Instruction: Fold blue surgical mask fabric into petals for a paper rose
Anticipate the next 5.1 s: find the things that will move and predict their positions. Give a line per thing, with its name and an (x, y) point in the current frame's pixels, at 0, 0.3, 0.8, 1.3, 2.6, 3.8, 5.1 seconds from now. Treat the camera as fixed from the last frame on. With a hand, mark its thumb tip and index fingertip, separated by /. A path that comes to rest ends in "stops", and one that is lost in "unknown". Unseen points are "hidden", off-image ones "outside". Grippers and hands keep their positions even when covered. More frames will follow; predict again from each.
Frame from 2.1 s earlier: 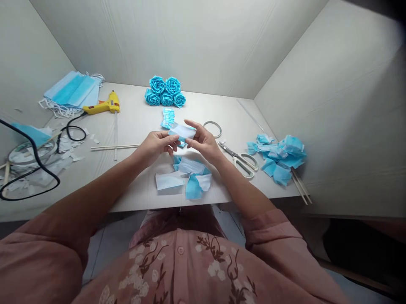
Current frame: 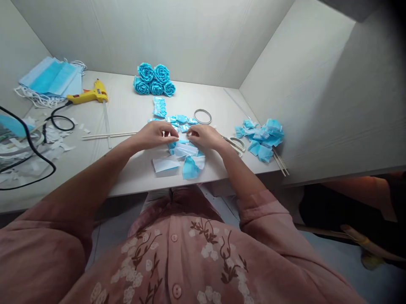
blue and white mask fabric petal piece: (178, 149) (178, 149) (180, 142) (177, 147) (180, 128) (180, 126) (187, 117)
rectangular blue and white mask fabric piece: (166, 165) (166, 165) (166, 165) (166, 165) (166, 151) (181, 158) (175, 151)
curled blue mask fabric piece: (191, 168) (191, 168) (203, 159) (212, 159) (216, 162) stops
thin white and blue mask fabric layer: (187, 150) (187, 150) (194, 141) (197, 142) (185, 141) (183, 143) (189, 137)
left hand: (177, 139)/(177, 139) (170, 140)/(173, 141) (167, 140)/(166, 145) (171, 132)/(165, 139) (181, 131)/(179, 110) (174, 128)/(174, 108) (174, 114)/(174, 117)
right hand: (191, 136)/(187, 136) (195, 140)/(190, 138) (194, 138)/(185, 132) (202, 125)/(194, 122) (190, 117)/(183, 109) (185, 121)/(184, 106) (192, 107)/(192, 96)

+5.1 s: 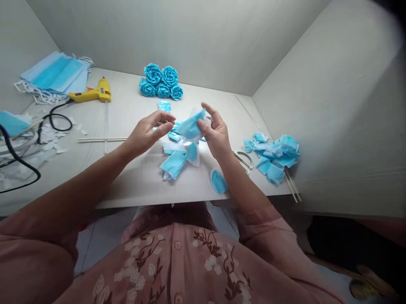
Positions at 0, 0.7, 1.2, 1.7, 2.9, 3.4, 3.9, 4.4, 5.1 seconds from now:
blue and white mask fabric petal piece: (191, 126) (167, 118) (167, 114) (157, 118) (177, 136) (174, 139) (176, 143) (177, 140) (165, 125)
thin white and blue mask fabric layer: (192, 154) (192, 154) (188, 145) (200, 150) (199, 158) stops
left hand: (175, 124)/(176, 125) (169, 116)/(168, 122) (162, 114)/(159, 106) (154, 111)/(155, 100) (183, 146)/(178, 110) (173, 130)/(171, 109) (175, 123)/(176, 112) (178, 128)/(170, 137) (161, 114)/(157, 121)
right hand: (196, 117)/(199, 103) (179, 135)/(176, 112) (186, 130)/(185, 111) (199, 118)/(183, 123) (180, 133)/(179, 113) (185, 129)/(181, 113) (183, 130)/(180, 113) (184, 128)/(181, 125) (194, 126)/(192, 126)

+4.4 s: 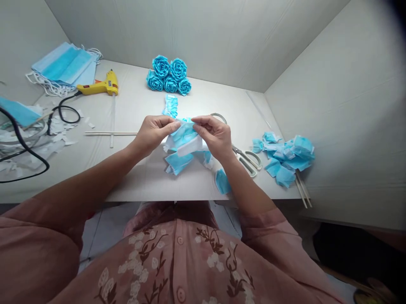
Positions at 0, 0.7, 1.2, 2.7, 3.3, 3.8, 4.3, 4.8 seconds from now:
blue and white mask fabric petal piece: (184, 137) (172, 121) (174, 118) (187, 121) (197, 129) (196, 128) (190, 128) (194, 127)
thin blue mask fabric layer: hidden (193, 125) (214, 141) (199, 164) stops
left hand: (185, 125)/(177, 133) (168, 109)/(164, 117) (171, 105)/(171, 111) (181, 122)/(174, 125) (184, 118)/(181, 133) (184, 129)/(177, 133) (183, 127)/(179, 130) (184, 128)/(182, 131)
right hand: (192, 125)/(188, 121) (202, 123)/(200, 123) (206, 119)/(198, 121) (192, 130)/(189, 113) (195, 124)/(194, 107) (194, 126)/(194, 107) (195, 132)/(187, 128) (215, 114)/(212, 102)

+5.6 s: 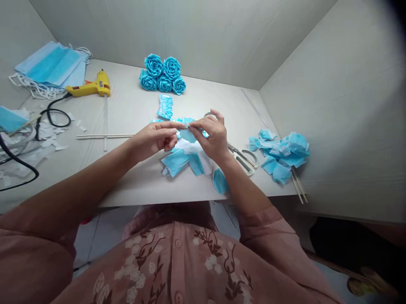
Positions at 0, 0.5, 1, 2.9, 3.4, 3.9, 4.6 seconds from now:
blue and white mask fabric petal piece: (188, 132) (185, 143) (192, 142) (195, 127) (195, 128) (193, 130) (190, 120)
left hand: (181, 135)/(186, 131) (184, 138)/(178, 136) (175, 125)/(170, 126) unknown
right hand: (189, 126)/(186, 129) (185, 134)/(184, 138) (187, 129)/(189, 134) (201, 114)/(199, 118) (199, 115)/(199, 120) (199, 118)/(195, 120) (199, 116)/(190, 119)

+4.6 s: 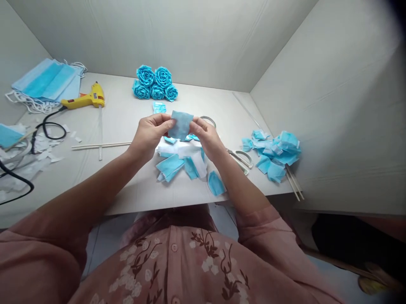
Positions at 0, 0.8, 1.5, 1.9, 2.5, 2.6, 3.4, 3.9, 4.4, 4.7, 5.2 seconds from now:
blue and white mask fabric petal piece: (181, 125) (178, 127) (174, 119) (175, 120) (181, 120) (183, 117) (177, 119) (177, 121) (179, 121) (178, 120) (186, 134)
left hand: (176, 120)/(176, 122) (178, 119)/(180, 126) (179, 125)/(180, 120) (183, 128)/(178, 112) (180, 124)/(175, 108) (181, 120)/(179, 114) (182, 127)/(176, 134) (186, 129)/(181, 137) (187, 133)/(180, 138) (183, 130)/(179, 129) (184, 139)/(178, 145)
right hand: (188, 121)/(182, 124) (180, 133)/(178, 132) (185, 126)/(185, 128) (186, 125)/(186, 129) (185, 129)/(185, 110) (187, 128)/(187, 108) (184, 134)/(179, 129) (184, 129)/(185, 129) (183, 128)/(183, 113) (183, 130)/(181, 113) (182, 130)/(180, 118)

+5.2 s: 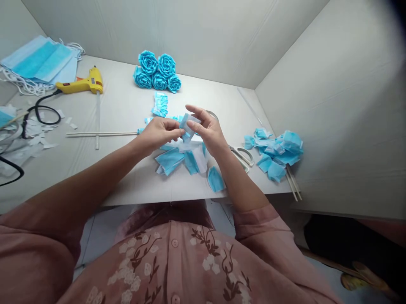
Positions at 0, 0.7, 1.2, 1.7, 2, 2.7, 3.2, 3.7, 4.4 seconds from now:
blue and white mask fabric petal piece: (188, 127) (184, 127) (184, 127) (184, 125) (186, 124) (187, 122) (186, 122) (187, 122) (181, 116)
left hand: (187, 132)/(180, 138) (185, 125)/(178, 133) (186, 123)/(180, 130) (183, 121)/(180, 126) (184, 121)/(181, 127) (189, 112)/(182, 123) (185, 123)/(180, 129) (190, 122)/(181, 130) (185, 118)/(175, 125)
right hand: (185, 122)/(183, 110) (191, 125)/(188, 123) (189, 127)/(184, 126) (183, 121)/(185, 129) (183, 124)/(185, 126) (184, 123)/(186, 125) (191, 113)/(192, 128) (185, 121)/(190, 129) (182, 125)/(183, 125)

